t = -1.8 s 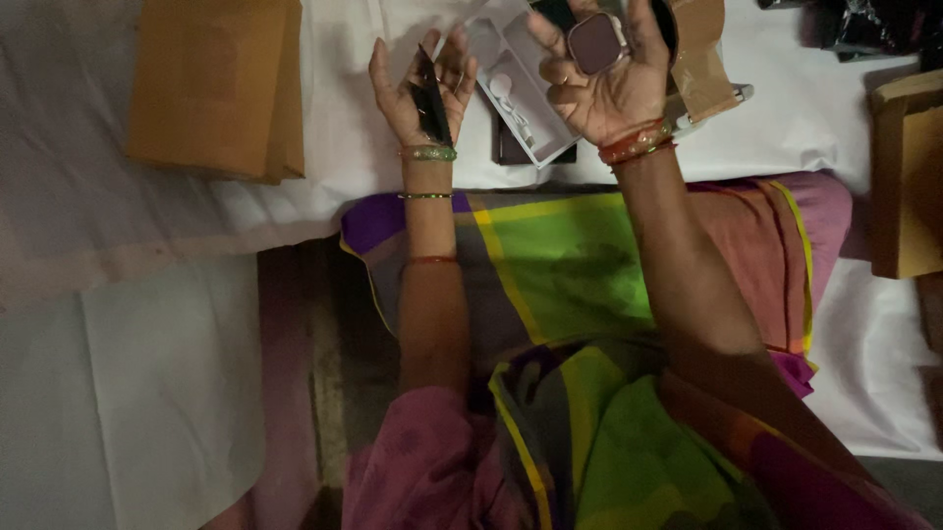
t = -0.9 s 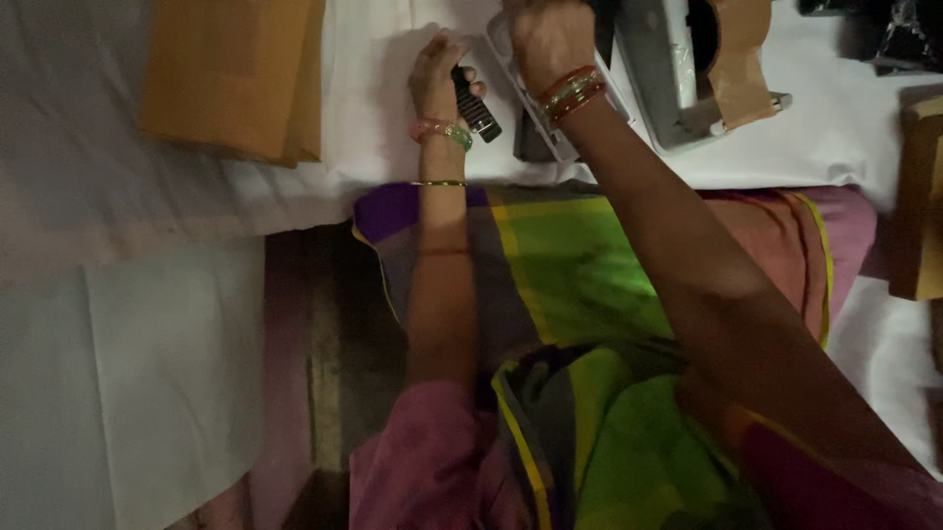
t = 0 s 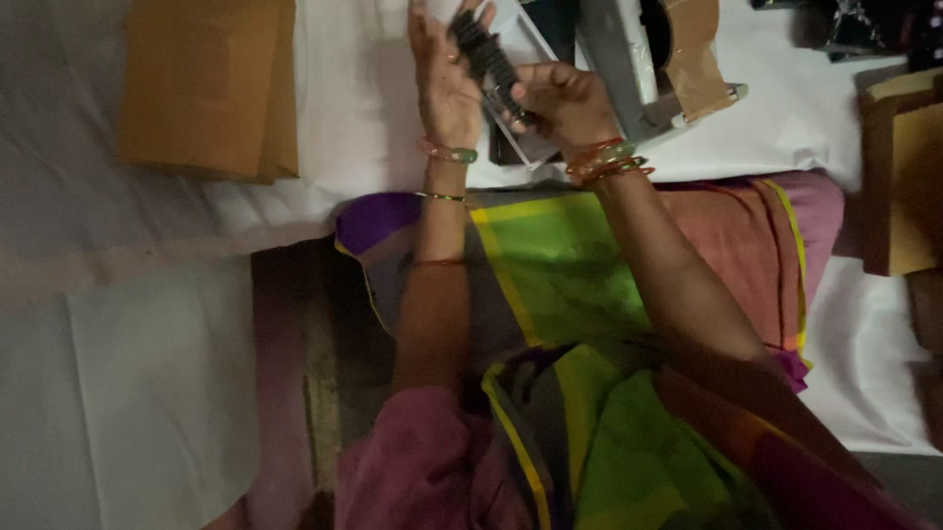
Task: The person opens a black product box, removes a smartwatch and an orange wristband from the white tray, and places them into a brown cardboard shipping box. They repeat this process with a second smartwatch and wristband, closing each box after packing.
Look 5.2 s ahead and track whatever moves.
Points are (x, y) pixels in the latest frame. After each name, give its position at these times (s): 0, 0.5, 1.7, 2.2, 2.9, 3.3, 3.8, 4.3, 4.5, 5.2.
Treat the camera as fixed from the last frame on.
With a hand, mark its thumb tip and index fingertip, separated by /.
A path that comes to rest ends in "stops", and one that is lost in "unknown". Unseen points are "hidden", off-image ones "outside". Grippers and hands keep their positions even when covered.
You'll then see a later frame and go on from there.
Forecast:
smartwatch body: (477, 40) (479, 39) outside outside outside (480, 8) (475, 2) (475, 9) hidden hidden
black ribbed watch strap: (491, 63) (541, 57) (506, 53) (495, 46) (485, 40) (532, 64) (541, 60) hidden hidden hidden
white watch box tray: (520, 84) (521, 76) (490, 64) (476, 63) (467, 58) (513, 74) (517, 73) (502, 70) hidden hidden
white paper leaflet: hidden hidden (546, 68) (546, 68) (522, 33) (548, 29) (512, 56) (515, 64) hidden hidden
black printed smartwatch box lid: (557, 29) (557, 29) (557, 29) (557, 29) (557, 29) (569, 45) (579, 59) (567, 54) (528, 65) (527, 64)
left hand: (441, 43)/(425, 0) (484, 63)/(464, 48) (438, 49)/(423, 2) (425, 44)/(403, 1) (414, 43)/outside (470, 53)/(447, 14) (475, 51)/(448, 10) (473, 61)/(452, 25) (480, 66)/(464, 37) (492, 55)/(493, 45)
right hand: (517, 87)/(520, 79) (555, 72)/(570, 51) (595, 109)/(611, 87) (557, 100)/(566, 53) (552, 66)/(561, 37) (557, 57)/(568, 21) (596, 123)/(610, 129) (580, 95)/(589, 75) (511, 156)/(539, 104) (515, 174)/(512, 90)

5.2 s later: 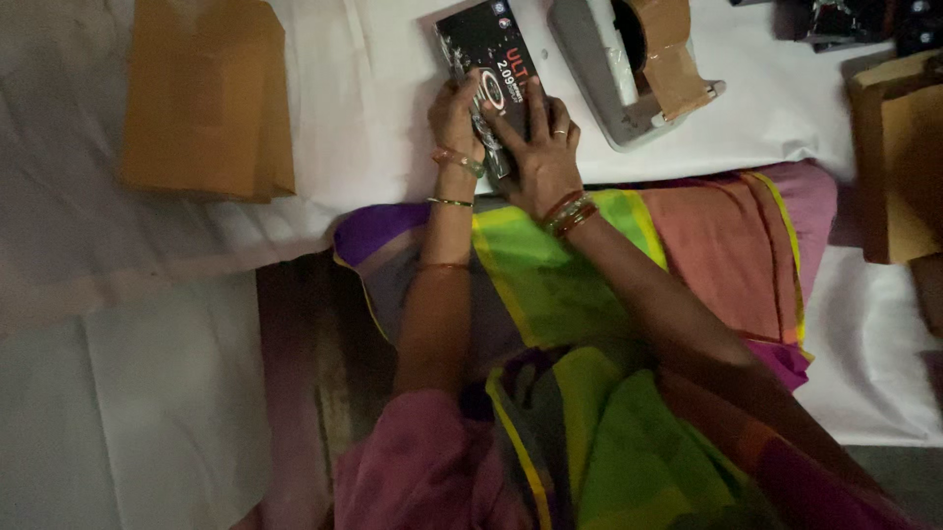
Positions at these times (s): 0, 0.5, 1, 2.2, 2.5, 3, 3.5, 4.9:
black printed smartwatch box lid: (494, 81) (540, 88) (726, 47) (394, 160) (438, 154) (670, 88) (689, 65) (493, 113)
brown cardboard shipping box: hidden hidden hidden (510, 24) (503, 54) (461, 60) (485, 86) (475, 86)
left hand: (467, 75)/(467, 66) (489, 80)/(489, 75) (595, 37)/(595, 27) (304, 153)/(323, 134) (354, 126)/(353, 106) (481, 72)/(470, 52) (530, 133)/(512, 134) (385, 129)/(396, 97)
right hand: (497, 185)/(484, 106) (550, 121)/(549, 76) outside (538, 144)/(521, 144) (522, 144)/(509, 135) (606, 22)/outside outside (479, 96)/(486, 92)

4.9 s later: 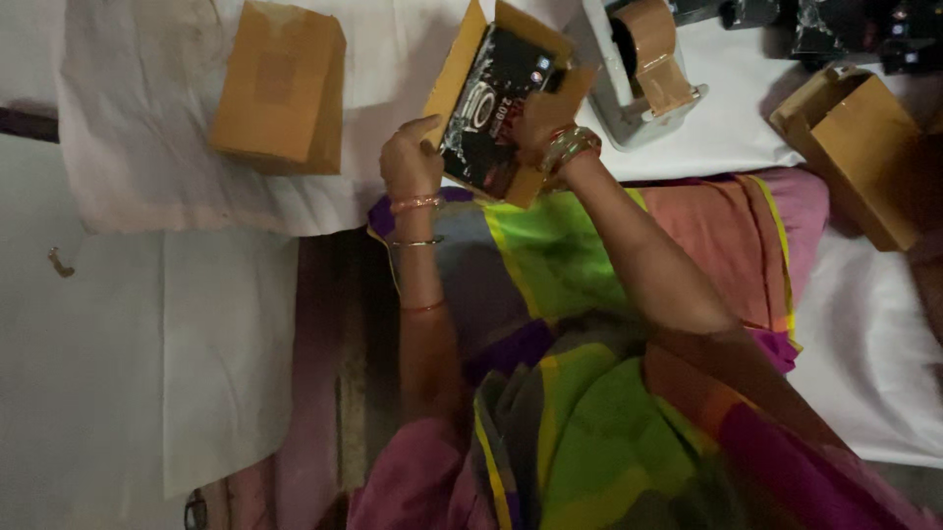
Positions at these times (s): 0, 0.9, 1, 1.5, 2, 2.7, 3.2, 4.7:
black printed smartwatch box lid: (498, 112) (479, 131) (493, 123) (493, 123) (493, 123) hidden hidden hidden
brown cardboard shipping box: (504, 106) (491, 105) (490, 106) (482, 109) (497, 111) stops
strip of brown packing tape: (665, 84) (665, 84) (665, 84) (665, 84) (665, 84) (665, 84) (665, 84) (663, 122)
left hand: (424, 142)/(435, 116) (437, 126)/(436, 105) (452, 136)/(437, 112) (462, 145)/(430, 94) (472, 144)/(471, 131) (476, 152)/(471, 133) (528, 173)/(480, 129) (515, 166)/(478, 125)
right hand: (510, 118)/(518, 115) (519, 120)/(491, 92) (517, 97)/(500, 64) (509, 95)/(529, 91) (538, 27)/(539, 15) (505, 74)/(522, 33) (508, 78)/(519, 39) (675, 142)/(679, 147)

